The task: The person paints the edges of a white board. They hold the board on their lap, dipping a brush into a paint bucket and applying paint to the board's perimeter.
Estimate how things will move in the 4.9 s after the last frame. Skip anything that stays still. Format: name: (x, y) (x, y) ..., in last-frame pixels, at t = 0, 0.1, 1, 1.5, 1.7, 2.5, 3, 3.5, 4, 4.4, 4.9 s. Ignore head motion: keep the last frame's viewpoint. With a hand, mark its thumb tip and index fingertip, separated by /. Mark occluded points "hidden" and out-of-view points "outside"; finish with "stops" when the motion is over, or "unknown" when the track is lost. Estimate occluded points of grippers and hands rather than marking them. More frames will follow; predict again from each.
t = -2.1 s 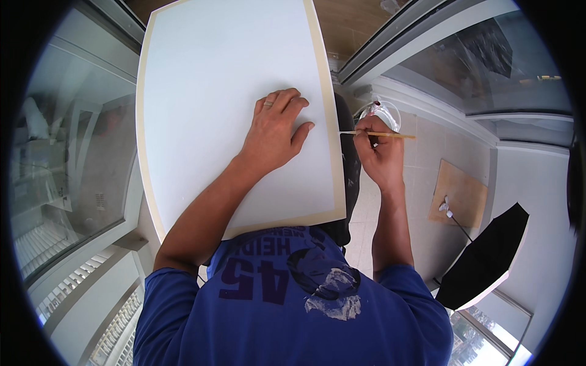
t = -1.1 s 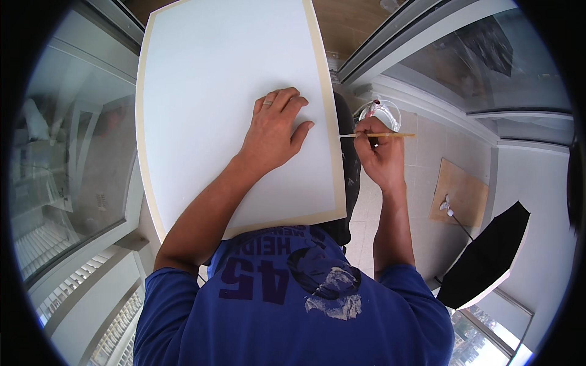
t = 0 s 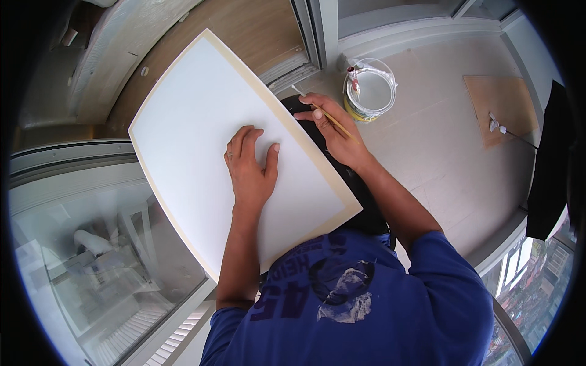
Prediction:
thin wooden paintbrush: (322, 112) (323, 112) (364, 137) (387, 90) (379, 81) (372, 93) (394, 95) (403, 104) (408, 103) (393, 112) (369, 133)
white board with taped edges: (229, 154) (230, 154) (230, 153) (229, 149) (229, 147) (227, 145) (228, 147) (228, 153) (226, 156) (224, 163) (227, 172)
right hand: (315, 110)/(303, 102) (316, 111)/(303, 102) (358, 133)/(343, 119) (377, 87)/(374, 86) (370, 85)/(373, 87) (369, 95)/(371, 99) (385, 96)/(383, 97) (393, 102)/(392, 101) (397, 105)/(395, 103) (381, 109)/(376, 105) (343, 137)/(343, 133)

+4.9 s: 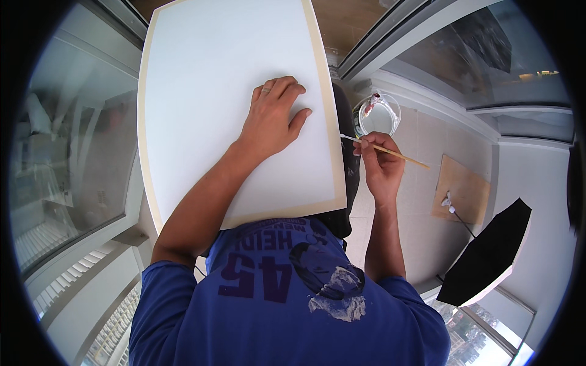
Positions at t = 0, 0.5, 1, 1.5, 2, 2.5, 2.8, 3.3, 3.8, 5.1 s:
right hand: (363, 141)/(363, 138) (361, 141)/(360, 138) (359, 141)/(360, 138) (362, 141)/(360, 137) (361, 147)/(358, 144) (359, 145)/(358, 142) (362, 152)/(360, 150) (360, 140)/(358, 137) (360, 143)/(357, 141) (358, 144)/(357, 142)

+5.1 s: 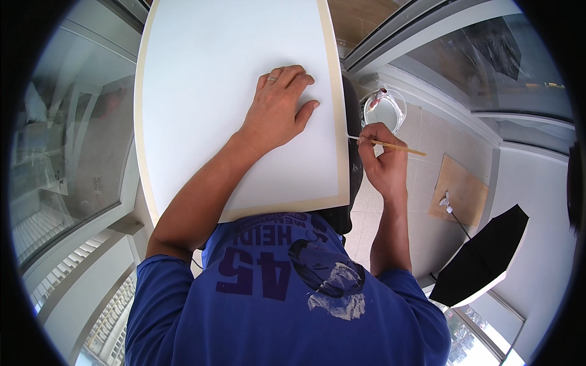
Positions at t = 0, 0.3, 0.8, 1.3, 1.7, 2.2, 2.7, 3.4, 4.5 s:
thin wooden paintbrush: (386, 145) (389, 145) (387, 147) (390, 154) (387, 155) (387, 148) (388, 154) (396, 135) (375, 142)
right hand: (365, 140)/(363, 138) (367, 141)/(366, 138) (364, 142)/(362, 140) (366, 150)/(365, 148) (364, 152)/(363, 150) (366, 143)/(364, 142) (367, 153)/(365, 151) (385, 118)/(375, 108) (374, 130)/(363, 112)

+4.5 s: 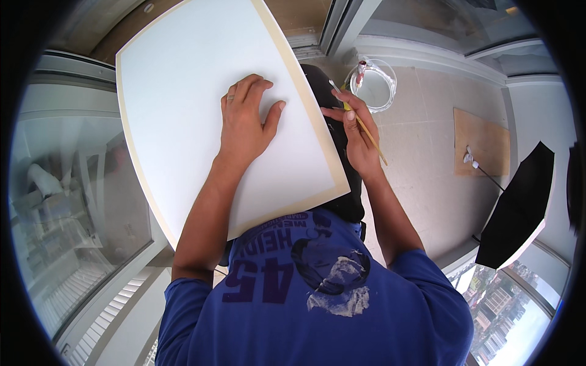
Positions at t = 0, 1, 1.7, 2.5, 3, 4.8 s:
thin wooden paintbrush: (359, 121) (389, 142) (367, 92) (367, 93) (400, 114) (381, 147)
white board with taped edges: hidden (229, 105) (232, 94) (228, 93) (226, 96) (215, 117)
right hand: (351, 109)/(337, 94) (379, 124)/(368, 114) (364, 86)/(364, 92) (364, 88)/(363, 92) (388, 110)/(385, 108) (355, 143)/(353, 140)

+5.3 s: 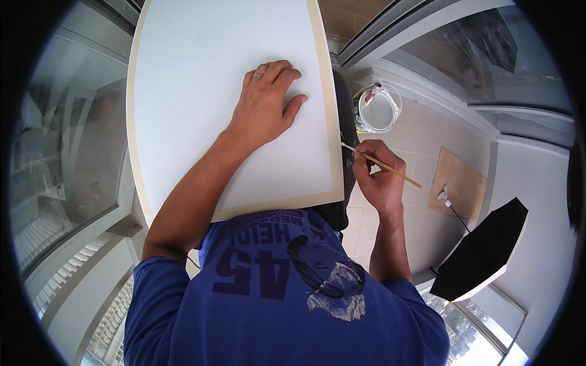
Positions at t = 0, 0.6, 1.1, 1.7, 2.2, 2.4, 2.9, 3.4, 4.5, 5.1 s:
right hand: (359, 155)/(359, 152) (359, 155)/(359, 152) (359, 168)/(358, 164) (357, 158)/(358, 154) (358, 159)/(359, 154) (356, 164)/(357, 160) (356, 150)/(356, 147) (358, 168)/(358, 165) (358, 159)/(359, 154) (358, 167)/(358, 164)

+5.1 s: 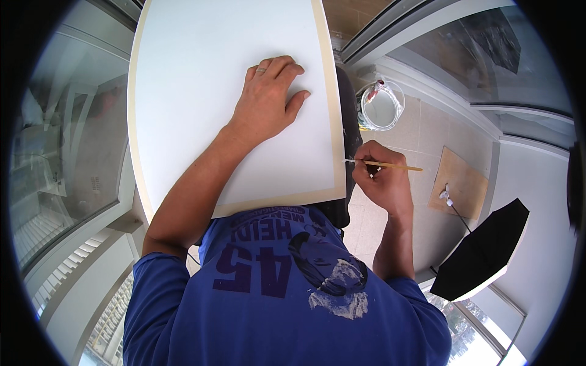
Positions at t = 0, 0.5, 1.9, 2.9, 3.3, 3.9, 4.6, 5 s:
thin wooden paintbrush: (384, 165) (383, 152) (388, 132) (381, 142) (382, 159) (380, 181) (380, 147) (394, 119)
white board with taped edges: (235, 89) hidden (234, 89) (235, 88) (235, 89) (234, 89) (250, 83) (257, 77)
right hand: (361, 164)/(360, 161) (359, 147)/(359, 144) (364, 121)/(362, 116) (372, 121)/(361, 107) (375, 138)/(366, 123) (373, 164)/(368, 147) (377, 132)/(375, 120) (389, 115)/(386, 113)

